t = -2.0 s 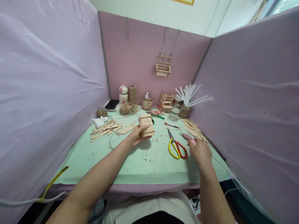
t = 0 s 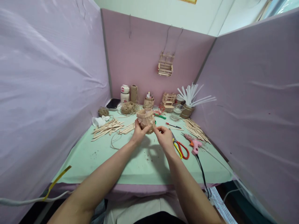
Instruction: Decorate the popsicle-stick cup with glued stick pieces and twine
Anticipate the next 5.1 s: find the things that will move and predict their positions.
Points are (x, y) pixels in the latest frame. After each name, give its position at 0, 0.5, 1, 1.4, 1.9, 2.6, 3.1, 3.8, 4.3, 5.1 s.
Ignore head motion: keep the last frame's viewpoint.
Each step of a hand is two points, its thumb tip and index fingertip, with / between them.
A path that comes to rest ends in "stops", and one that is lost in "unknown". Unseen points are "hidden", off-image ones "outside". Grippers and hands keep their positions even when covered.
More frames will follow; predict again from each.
popsicle-stick cup with twine decoration: (146, 121) (147, 120) (147, 122) (147, 123) (149, 124) (150, 124) (151, 124) (152, 125) (153, 127) (153, 128)
left hand: (150, 125)/(143, 119) (152, 127)/(143, 118) (151, 125)/(146, 120) (151, 124)/(148, 120) (152, 126)/(149, 119) (152, 126)/(150, 122) (156, 130)/(151, 122) (156, 132)/(152, 123) (157, 132)/(153, 124) (157, 133)/(156, 124)
right hand: (154, 127)/(154, 131) (152, 127)/(154, 133) (153, 128)/(159, 130) (155, 127)/(158, 130) (154, 128)/(160, 128) (156, 128)/(159, 128) (155, 129)/(159, 128) (156, 131)/(158, 130) (155, 131)/(161, 122) (154, 131)/(157, 126)

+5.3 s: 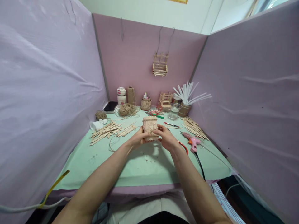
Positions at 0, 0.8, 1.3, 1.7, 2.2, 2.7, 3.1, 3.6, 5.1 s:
popsicle-stick cup with twine decoration: (150, 128) (152, 128) (153, 129) (159, 126) (160, 127) (156, 126) (148, 123) (149, 126) (150, 126)
scissors with yellow and red handles: (182, 146) (182, 146) (182, 146) (182, 146) (182, 146) (182, 146) (182, 146) (182, 146) (172, 154)
left hand: (154, 134)/(153, 125) (151, 133)/(154, 124) (149, 129)/(156, 124) (143, 120)/(142, 120) (152, 130)/(147, 123) (154, 133)/(148, 124) (151, 131)/(147, 122) (151, 138)/(145, 126) (144, 136)/(145, 136)
right hand: (153, 131)/(155, 125) (154, 131)/(156, 125) (155, 131)/(156, 126) (160, 129)/(161, 124) (160, 130)/(162, 125) (157, 131)/(160, 124) (154, 133)/(158, 126) (153, 137)/(155, 129) (169, 161)/(171, 158)

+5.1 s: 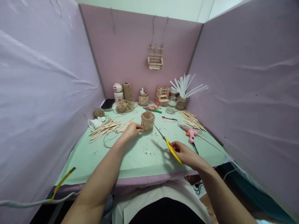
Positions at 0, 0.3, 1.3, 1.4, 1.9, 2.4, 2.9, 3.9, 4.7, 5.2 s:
scissors with yellow and red handles: (169, 145) (164, 147) (156, 144) (156, 144) (173, 154) (178, 137) (172, 138) (178, 142) stops
left hand: (143, 130)/(144, 130) (142, 130)/(142, 131) (143, 131)/(143, 133) (141, 130)/(142, 131) (131, 119)/(133, 120) (143, 133)/(141, 121) (152, 129)/(146, 122) (153, 125)/(154, 120) (151, 123)/(151, 119) (153, 126)/(152, 119)
right hand: (167, 152)/(169, 149) (160, 148)/(165, 153) (152, 144)/(157, 149) (153, 146)/(159, 151) (170, 155)/(171, 156) (177, 137)/(180, 141) (170, 136)/(173, 134) (155, 127)/(152, 124) (156, 129)/(153, 123) (156, 130)/(153, 126)

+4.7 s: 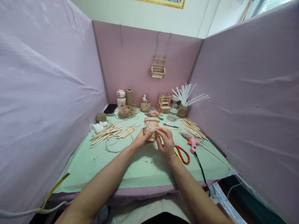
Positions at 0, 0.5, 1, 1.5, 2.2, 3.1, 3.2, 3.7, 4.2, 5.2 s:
right hand: (158, 137)/(155, 131) (158, 138)/(155, 134) (157, 141)/(153, 133) (155, 140)/(153, 131) (154, 139)/(155, 131) (156, 142)/(157, 132) (155, 142)/(156, 132) (155, 142)/(154, 135) (154, 142)/(153, 134) (157, 142)/(159, 133)

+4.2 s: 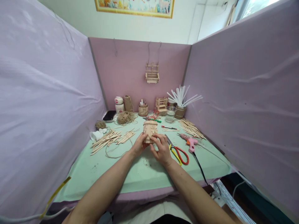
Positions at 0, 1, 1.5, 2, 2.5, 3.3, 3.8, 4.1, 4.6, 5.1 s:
popsicle-stick cup with twine decoration: (150, 132) (151, 132) (151, 133) (151, 133) (145, 129) (146, 131) (149, 133) (151, 134) (154, 136) (154, 138)
left hand: (148, 133)/(151, 131) (150, 135)/(151, 130) (149, 134)/(151, 130) (152, 136)/(151, 131) (148, 132)/(144, 128) (151, 135)/(148, 129) (149, 135)/(150, 130) (154, 139)/(150, 131) (155, 141)/(151, 132) (155, 141)/(153, 134)
right hand: (152, 145)/(150, 137) (154, 144)/(155, 136) (153, 145)/(152, 137) (153, 144)/(152, 139) (157, 142)/(158, 137) (153, 145)/(150, 139) (157, 143)/(158, 137) (156, 136)/(161, 128) (153, 136)/(157, 126) (152, 136)/(158, 127)

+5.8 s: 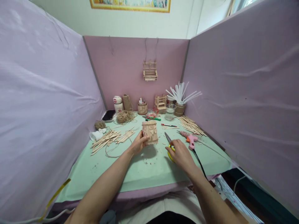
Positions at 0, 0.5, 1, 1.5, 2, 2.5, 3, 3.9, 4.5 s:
scissors with yellow and red handles: (171, 144) (171, 146) (173, 147) (174, 147) (173, 155) (173, 157) (170, 158) (162, 152) (172, 164)
left hand: (150, 136)/(149, 130) (150, 136)/(149, 130) (150, 136)/(149, 130) (149, 134)/(148, 129) (153, 139)/(147, 129) (148, 145)/(142, 128) (144, 142)/(145, 142) (145, 142)/(145, 144) (133, 136)/(133, 138)
right hand: (167, 147)/(169, 146) (171, 147)/(175, 146) (178, 151)/(180, 152) (173, 152)/(173, 149) (169, 156)/(171, 158) (168, 158)/(171, 162) (165, 159)/(172, 167) (159, 153)/(167, 161) (168, 165)/(177, 169)

